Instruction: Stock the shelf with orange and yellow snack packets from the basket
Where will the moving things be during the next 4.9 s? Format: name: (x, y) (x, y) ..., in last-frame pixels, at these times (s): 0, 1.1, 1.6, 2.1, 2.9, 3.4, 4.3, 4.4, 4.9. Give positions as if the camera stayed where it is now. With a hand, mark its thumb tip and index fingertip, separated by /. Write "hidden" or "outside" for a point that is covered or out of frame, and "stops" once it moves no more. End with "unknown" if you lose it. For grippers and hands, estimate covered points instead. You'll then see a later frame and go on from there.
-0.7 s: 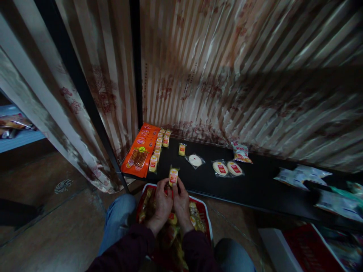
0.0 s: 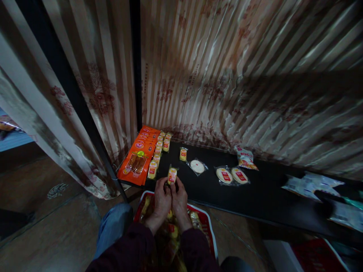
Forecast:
small yellow snack packet with red label: (172, 176) (171, 159) (170, 155) (169, 153) (166, 149) stops
left hand: (166, 188)/(169, 180) (170, 167)/(169, 162) (170, 164)/(170, 159) (170, 161)/(170, 156) (168, 158)/(168, 154) stops
right hand: (173, 183)/(174, 177) (171, 165)/(171, 159) (171, 162)/(171, 156) (170, 158)/(170, 153) (169, 155)/(168, 150) (168, 149)/(172, 147) (166, 145)/(173, 144) stops

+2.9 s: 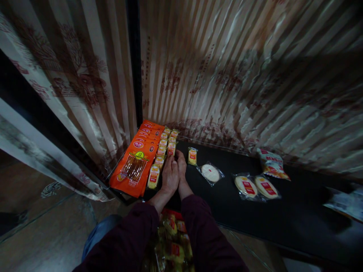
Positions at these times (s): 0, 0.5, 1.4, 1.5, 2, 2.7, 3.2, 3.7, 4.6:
right hand: (175, 157)/(173, 150) (174, 150)/(179, 146) (171, 145)/(179, 143) (171, 144)/(178, 142) (171, 144)/(179, 141) (173, 141)/(181, 141) (176, 143)/(178, 136) (181, 137)/(179, 135) (179, 139)/(178, 138)

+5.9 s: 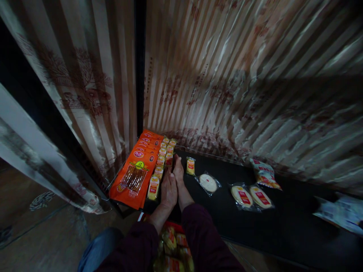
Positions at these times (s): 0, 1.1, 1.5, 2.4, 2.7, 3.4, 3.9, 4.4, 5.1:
small yellow snack packet with red label: hidden hidden hidden hidden hidden (164, 247) (168, 255) (173, 257) (178, 249)
left hand: (172, 174)/(174, 168) (173, 196)/(177, 189) (171, 224)/(176, 212) outside/(164, 264) outside/(164, 262) (168, 269)/(166, 253) (167, 252)/(167, 242) (168, 238)/(165, 226) (174, 255)/(173, 237)
right hand: (180, 158)/(174, 154) (178, 187)/(174, 182) (177, 213)/(172, 205) unknown

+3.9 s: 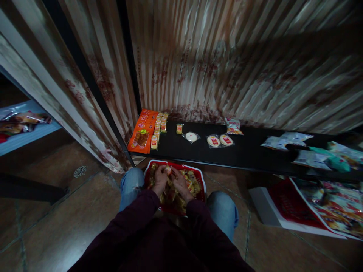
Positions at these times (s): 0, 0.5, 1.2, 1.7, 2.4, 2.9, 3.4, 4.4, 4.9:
small yellow snack packet with red label: (168, 171) (169, 168) (172, 164) (171, 163) (170, 163) (171, 166) stops
left hand: (167, 170)/(167, 166) (166, 161)/(165, 158) (170, 167)/(169, 161) (171, 166)/(170, 162) (171, 165)/(171, 166) stops
right hand: (172, 175)/(168, 168) (172, 172)/(170, 167) (174, 169)/(175, 164) (173, 171)/(173, 165) (175, 173)/(173, 166) stops

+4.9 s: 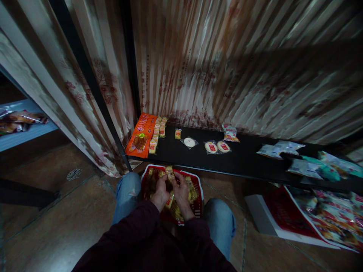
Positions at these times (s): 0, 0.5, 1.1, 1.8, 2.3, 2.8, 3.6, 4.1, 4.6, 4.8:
small yellow snack packet with red label: (170, 174) (170, 173) (173, 172) (173, 169) (171, 160) (168, 154) (167, 147) (167, 144) (166, 140) (165, 139)
right hand: (174, 178)/(172, 174) (175, 180)/(171, 175) (174, 178)/(174, 174) (175, 174)/(173, 171) (173, 166)/(172, 162) (171, 158)/(170, 155) (169, 153)/(168, 149) (168, 149)/(169, 145) (168, 145)/(170, 141) (168, 144)/(168, 139)

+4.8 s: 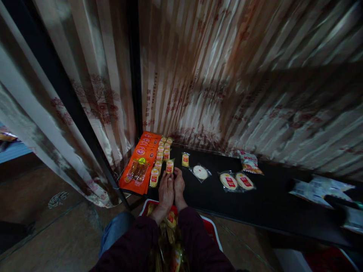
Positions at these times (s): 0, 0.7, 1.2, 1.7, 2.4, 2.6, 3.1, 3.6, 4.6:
left hand: (169, 179)/(172, 174) (169, 174)/(171, 169) (169, 173)/(170, 167) (169, 173)/(169, 166) (170, 173)/(169, 167) (169, 173)/(169, 167) (169, 173)/(170, 168) (169, 174)/(170, 168) (169, 205)/(176, 195)
right hand: (173, 175)/(173, 168) (172, 170)/(171, 166) (170, 169)/(170, 163) (170, 168)/(170, 162) (176, 159)/(171, 157) (174, 158)/(168, 156) (174, 153)/(170, 152) (178, 163)/(174, 159) (174, 199)/(168, 192)

